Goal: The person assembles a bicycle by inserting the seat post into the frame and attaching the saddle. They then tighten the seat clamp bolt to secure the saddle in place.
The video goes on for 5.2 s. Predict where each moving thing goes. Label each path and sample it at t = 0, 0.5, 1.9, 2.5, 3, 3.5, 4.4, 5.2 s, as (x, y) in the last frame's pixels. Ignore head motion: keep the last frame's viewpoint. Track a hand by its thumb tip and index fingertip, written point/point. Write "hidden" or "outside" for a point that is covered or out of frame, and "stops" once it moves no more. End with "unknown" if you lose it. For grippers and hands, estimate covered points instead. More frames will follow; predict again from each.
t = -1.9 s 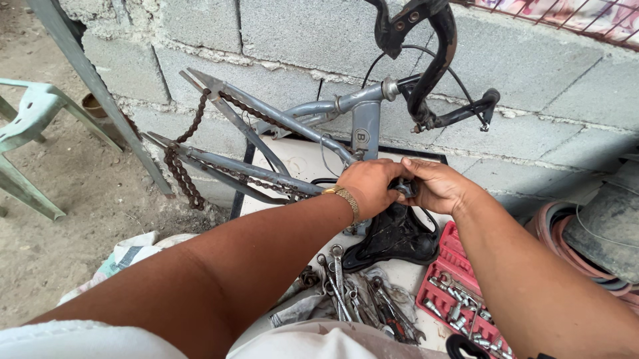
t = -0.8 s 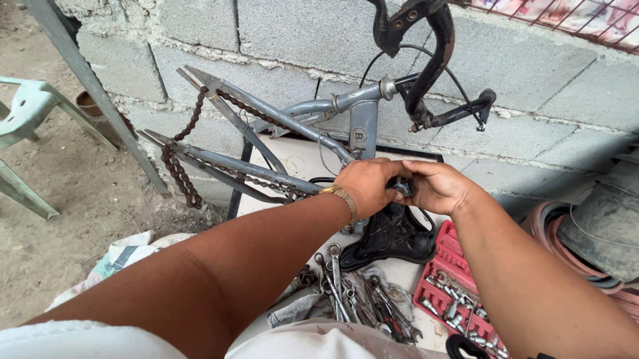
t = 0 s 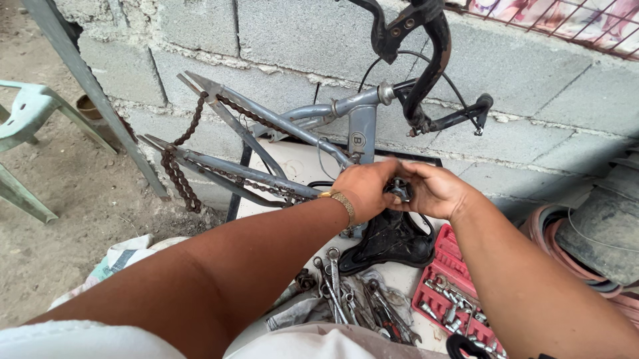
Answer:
left hand: (394, 200)/(398, 174) (397, 200)/(387, 165) (395, 200)/(393, 154) (395, 200)/(393, 152) (395, 200)/(393, 149) (396, 200)/(393, 149) (396, 201)/(395, 151) (395, 201)/(394, 156)

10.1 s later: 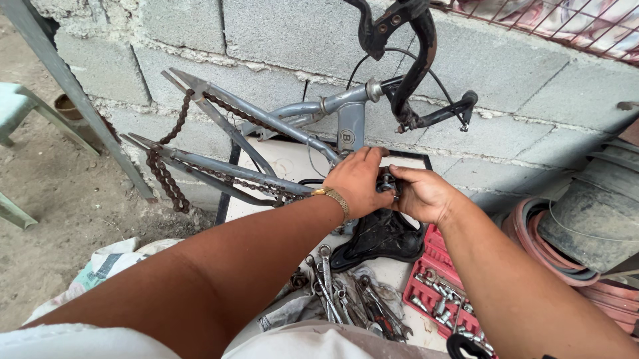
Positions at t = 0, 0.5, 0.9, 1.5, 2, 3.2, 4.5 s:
metal seat post: (285, 289) (285, 289) (285, 289) (285, 289) (285, 289) (263, 279) (288, 272)
gray-blue bicycle frame: (333, 158) (333, 158) (333, 158) (336, 159) (340, 154) (334, 146) (338, 141)
saddle clamp bolt with bracket: hidden hidden (288, 276) (288, 276) (288, 276) (298, 252) (310, 253)
seat tube collar bolt: (387, 183) (389, 183) (385, 188) (378, 187) (376, 171) stops
left hand: (390, 197)/(382, 151) (388, 199)/(385, 155) (388, 204)/(389, 158) (287, 185)/(265, 176) (297, 182)/(272, 175) (291, 184)/(282, 166) (324, 242)/(316, 245)
right hand: (392, 166)/(378, 166) (392, 164)/(381, 164) (393, 164)/(381, 166) (391, 182)/(391, 176) (351, 276)/(347, 274) (299, 263)/(317, 247) (339, 262)/(340, 252)

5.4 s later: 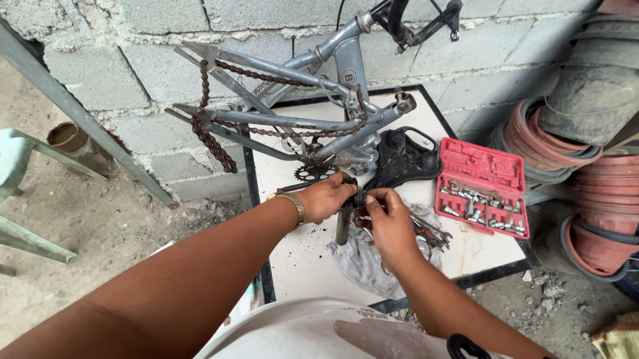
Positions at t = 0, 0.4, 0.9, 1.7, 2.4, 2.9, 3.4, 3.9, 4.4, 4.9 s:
metal seat post: (345, 216) (345, 217) (339, 218) (337, 217) (340, 216) (341, 218) (337, 220) (349, 218) (444, 146) (536, 66)
saddle clamp bolt with bracket: (355, 194) (355, 194) (352, 193) (347, 193) (347, 190) (348, 192) (339, 194) (308, 196) (330, 172) (371, 150)
dark clamp washer and nut: hidden (361, 200) (362, 201) (385, 228) (355, 257) stops
left hand: (352, 189)/(344, 188) (354, 189)/(353, 187) (348, 181)/(350, 183) (350, 183)/(352, 191) (348, 178)/(350, 193) (354, 180)/(351, 188) (346, 174)/(348, 194) (317, 175)/(320, 188) (328, 150)/(344, 161) (357, 133)/(370, 141)
right hand: (370, 198)/(365, 196) (357, 204)/(359, 192) (362, 204)/(361, 185) (385, 216)/(383, 204) (362, 234)/(361, 216) (348, 210)/(353, 181) (354, 208)/(360, 184) (414, 174)/(414, 160) (548, 95)/(539, 91) (604, 24)/(598, 29)

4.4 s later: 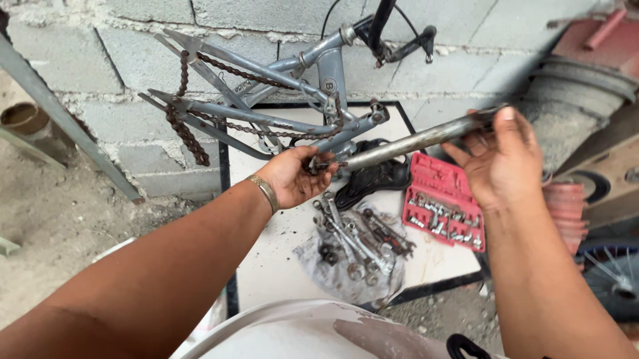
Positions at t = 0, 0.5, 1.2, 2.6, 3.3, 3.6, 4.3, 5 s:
metal seat post: (421, 141) (498, 84) (499, 68) (457, 84) (455, 88) (445, 89) (447, 87) (451, 89)
saddle clamp bolt with bracket: (318, 165) (347, 151) (324, 140) (324, 145) (324, 146) (324, 147) (324, 148) (332, 169)
left hand: (316, 147)/(330, 158) (343, 134)/(354, 142) (312, 119)/(329, 130) (316, 125)/(329, 139) (316, 125)/(328, 138) (318, 125)/(329, 138) (318, 127)/(326, 139) (327, 158)/(336, 163)
right hand: (505, 110)/(498, 108) (550, 59)/(546, 63) (522, 27)/(524, 27) (451, 57)/(463, 57) (441, 81)/(445, 65) (441, 84)/(446, 70) (449, 98)/(453, 62) (451, 98)/(462, 68)

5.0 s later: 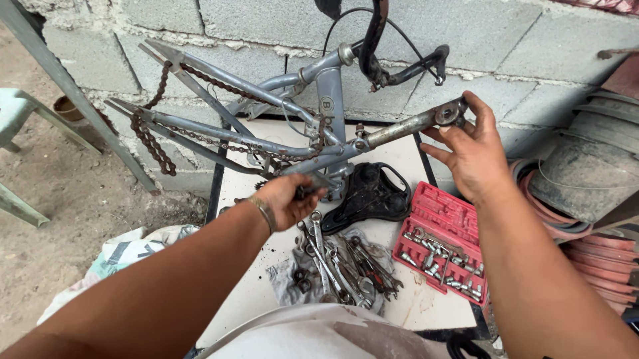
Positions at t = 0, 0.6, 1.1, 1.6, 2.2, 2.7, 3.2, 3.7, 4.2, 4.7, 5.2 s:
black bicycle saddle: (371, 196) (371, 196) (371, 196) (371, 196) (371, 196) (364, 189) (381, 195) (418, 208) (486, 166) (487, 136) (504, 113)
saddle clamp bolt with bracket: (310, 189) (345, 215) (344, 241) (337, 250) (308, 275) hidden hidden hidden hidden hidden hidden
left hand: (305, 178)/(315, 184) (345, 203)/(351, 217) (347, 229)/(351, 238) (334, 237)/(335, 246) (301, 235)/(305, 243) (280, 231)/(289, 235) (279, 223)/(287, 226) (366, 234)/(340, 182) (421, 175)/(428, 163) (475, 90)/(465, 133) (487, 44)/(478, 102)
right hand: (444, 129)/(466, 95) (357, 221)/(355, 203) (346, 248)/(348, 239) (343, 260)/(339, 252) (310, 281)/(311, 265) (355, 221)/(350, 196) (374, 201)/(371, 194) (427, 199)/(421, 187) (502, 138)/(484, 140) (539, 136)/(498, 150) (563, 134)/(508, 135)

